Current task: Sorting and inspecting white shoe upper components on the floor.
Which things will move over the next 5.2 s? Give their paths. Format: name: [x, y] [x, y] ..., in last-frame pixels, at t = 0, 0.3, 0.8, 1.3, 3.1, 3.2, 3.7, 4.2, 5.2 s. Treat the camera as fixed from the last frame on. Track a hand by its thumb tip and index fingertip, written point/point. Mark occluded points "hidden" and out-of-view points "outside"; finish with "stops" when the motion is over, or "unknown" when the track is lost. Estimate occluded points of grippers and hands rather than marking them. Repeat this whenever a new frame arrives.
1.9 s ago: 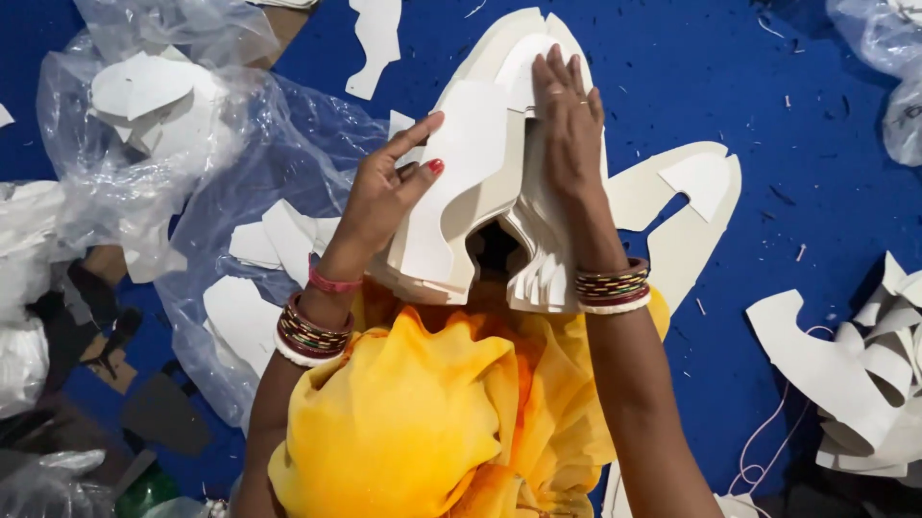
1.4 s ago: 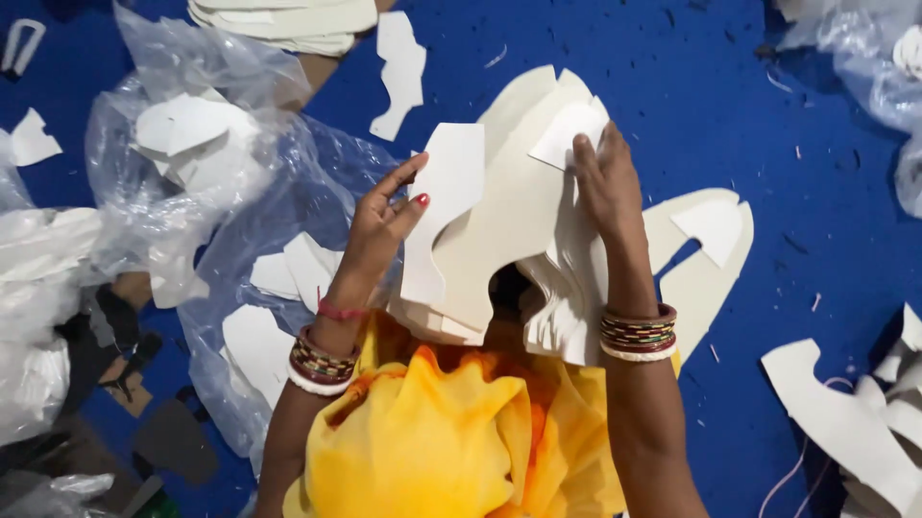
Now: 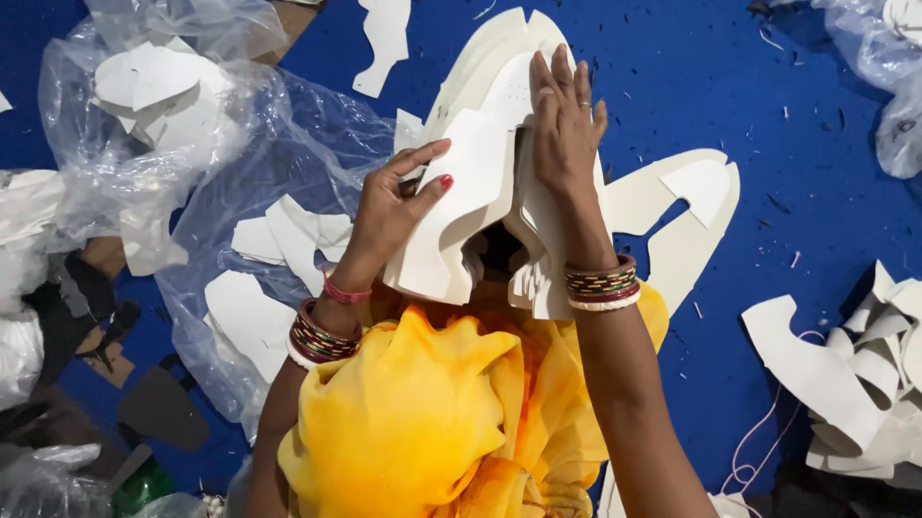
stack of cream shoe uppers: [497, 180] [502, 176] [505, 182] [506, 186] hidden [500, 174] [515, 178] [542, 173] [508, 222]
white curved side panel: [458, 194] [464, 197] [468, 201] [470, 204] [448, 211] [454, 202] [464, 211] [488, 199] [465, 227]
cream shoe upper with white toe patch: [680, 213] [680, 213] [680, 213] [680, 213] [680, 213] [680, 213] [680, 213] [680, 213] [830, 63]
left hand: [450, 184]/[449, 142] [458, 191]/[459, 149] [460, 197]/[457, 155] [464, 199]/[462, 158] [442, 264]/[427, 249] [456, 248]/[436, 224] [523, 278]/[482, 184] [466, 294]/[471, 231] [551, 136]/outside

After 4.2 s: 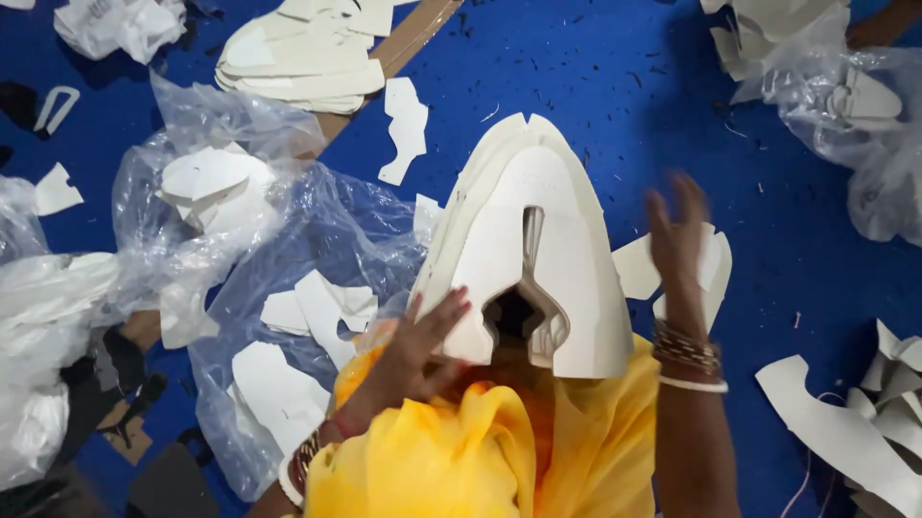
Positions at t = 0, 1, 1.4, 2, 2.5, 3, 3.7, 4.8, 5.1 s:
stack of cream shoe uppers: [526, 252] [499, 275] [499, 275] [481, 269] [498, 264] [521, 270] stops
white curved side panel: [483, 273] [465, 291] hidden hidden hidden hidden hidden hidden hidden
cream shoe upper with white toe patch: [691, 273] [709, 156] [518, 249] [485, 240] [500, 233] [492, 241] [492, 241] [483, 253] [487, 256]
white curved side panel: [321, 309] [321, 309] [321, 309] [321, 309] [321, 309] [327, 324] [443, 169] [544, 247] [544, 248]
left hand: [467, 364]/[469, 304] [528, 217]/[482, 105] [455, 256]/[449, 227] [422, 276]/[410, 246] [268, 381]/[231, 377] [351, 338]/[337, 337] [445, 302]/[457, 255] [506, 200]/[512, 177] [498, 208]/[513, 200]
right hand: [641, 207]/[662, 190] [771, 229]/[796, 191] [588, 261]/[611, 231] [484, 211]/[487, 173] [510, 182]/[501, 165] [428, 224]/[422, 194] [493, 221]/[523, 177] [559, 246]/[570, 239] [560, 249]/[569, 240]

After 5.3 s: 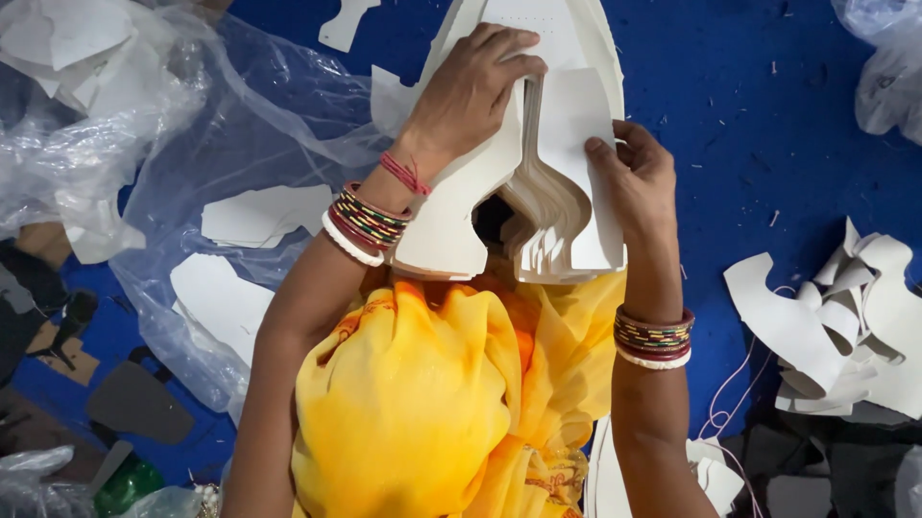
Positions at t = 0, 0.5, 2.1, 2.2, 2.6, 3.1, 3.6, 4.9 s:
stack of cream shoe uppers: [533, 173] [530, 179] hidden hidden [514, 170] [549, 151] stops
cream shoe upper with white toe patch: [497, 144] [498, 152] hidden hidden [471, 171] [527, 105] stops
white curved side panel: [579, 147] [575, 152] [597, 176] [593, 170] [578, 150] [618, 137] stops
white curved side panel: [264, 214] [264, 214] [264, 214] [264, 214] [264, 214] [264, 214] [270, 210] outside
right hand: [591, 140]/[602, 124] [588, 145]/[596, 129] [613, 242]/[615, 223] [608, 240]/[613, 224] [558, 122]/[577, 60] [555, 128]/[567, 59] [300, 216]/[283, 184] [299, 195]/[292, 183]

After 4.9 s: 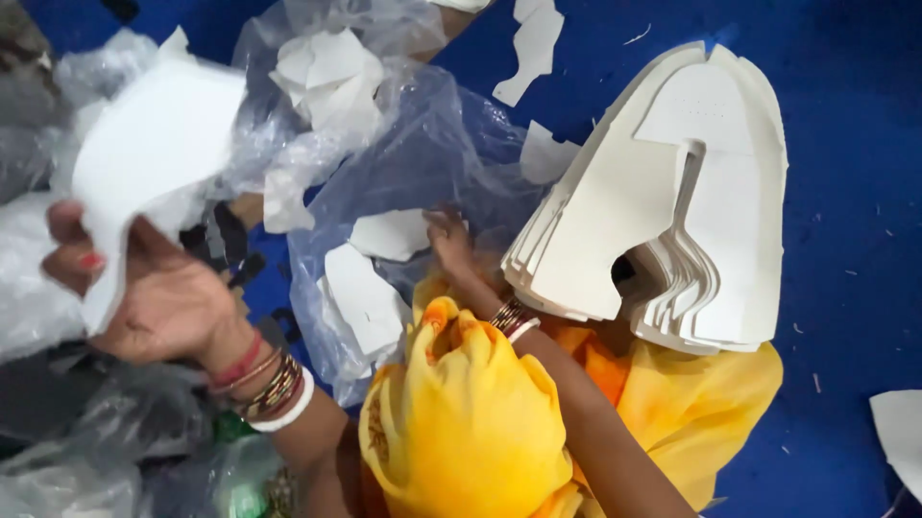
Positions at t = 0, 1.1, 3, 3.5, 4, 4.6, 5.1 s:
stack of cream shoe uppers: [663, 230] [666, 221] [653, 227] hidden hidden [684, 197] [671, 198]
white curved side panel: [151, 151] [655, 143] [636, 211] [626, 205] [629, 202] [642, 199] [642, 196]
left hand: [101, 292]/[103, 249] [621, 100]/[623, 74] [629, 190]/[623, 155] [582, 252]/[587, 227] [585, 257]/[583, 238] [649, 248]/[658, 182] [635, 300]/[660, 229]
right hand: [430, 228]/[426, 218] [739, 116]/[741, 88] [669, 158]/[666, 132] unknown

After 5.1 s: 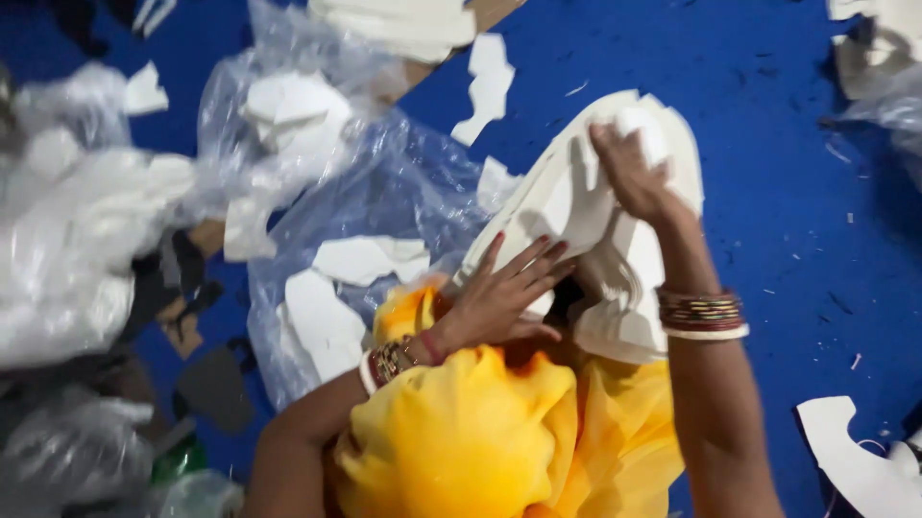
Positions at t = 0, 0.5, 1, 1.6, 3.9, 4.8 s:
stack of cream shoe uppers: [591, 237] [597, 236] [605, 246] [575, 274] [534, 263] [592, 280]
white curved side panel: [547, 237] [538, 256] stops
cream shoe upper with white toe patch: hidden hidden hidden hidden [837, 277] [698, 352]
cream shoe upper with white toe patch: hidden hidden hidden hidden [744, 384] [744, 303]
left hand: [558, 336]/[575, 267] [421, 256]/[415, 232] [394, 126]/[388, 116] [412, 210]/[412, 200] [739, 296]/[813, 311] [540, 235]/[564, 212]
right hand: [603, 159]/[598, 128] [621, 143]/[606, 110] [618, 179]/[608, 154] [735, 292]/[721, 280] [641, 265]/[643, 231] [714, 424]/[730, 440]

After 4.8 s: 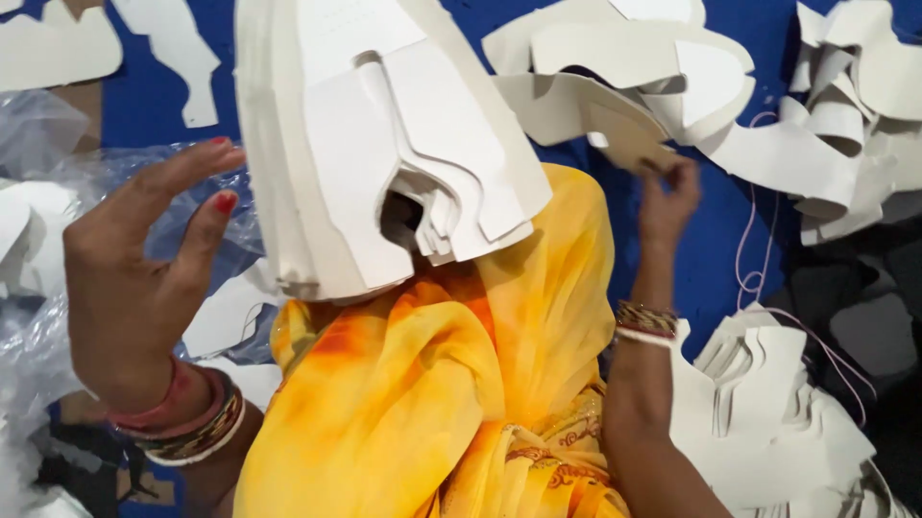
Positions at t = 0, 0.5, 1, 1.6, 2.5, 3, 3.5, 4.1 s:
stack of cream shoe uppers: [389, 158] [389, 158] [389, 158] [345, 161] [335, 164] stops
cream shoe upper with white toe patch: [591, 112] [508, 108] [400, 101] [342, 99] [313, 101] stops
white curved side panel: [230, 309] [230, 309] [230, 309] [230, 309] [230, 309] [191, 299] [180, 302] [160, 298]
left hand: [235, 197]/[224, 144] [430, 220]/[342, 77] [292, 112]/[235, 72] [189, 111]/[236, 61] [207, 309]/[167, 309] [194, 304]/[165, 297] [198, 317]/[155, 295] [156, 323]/[129, 315]

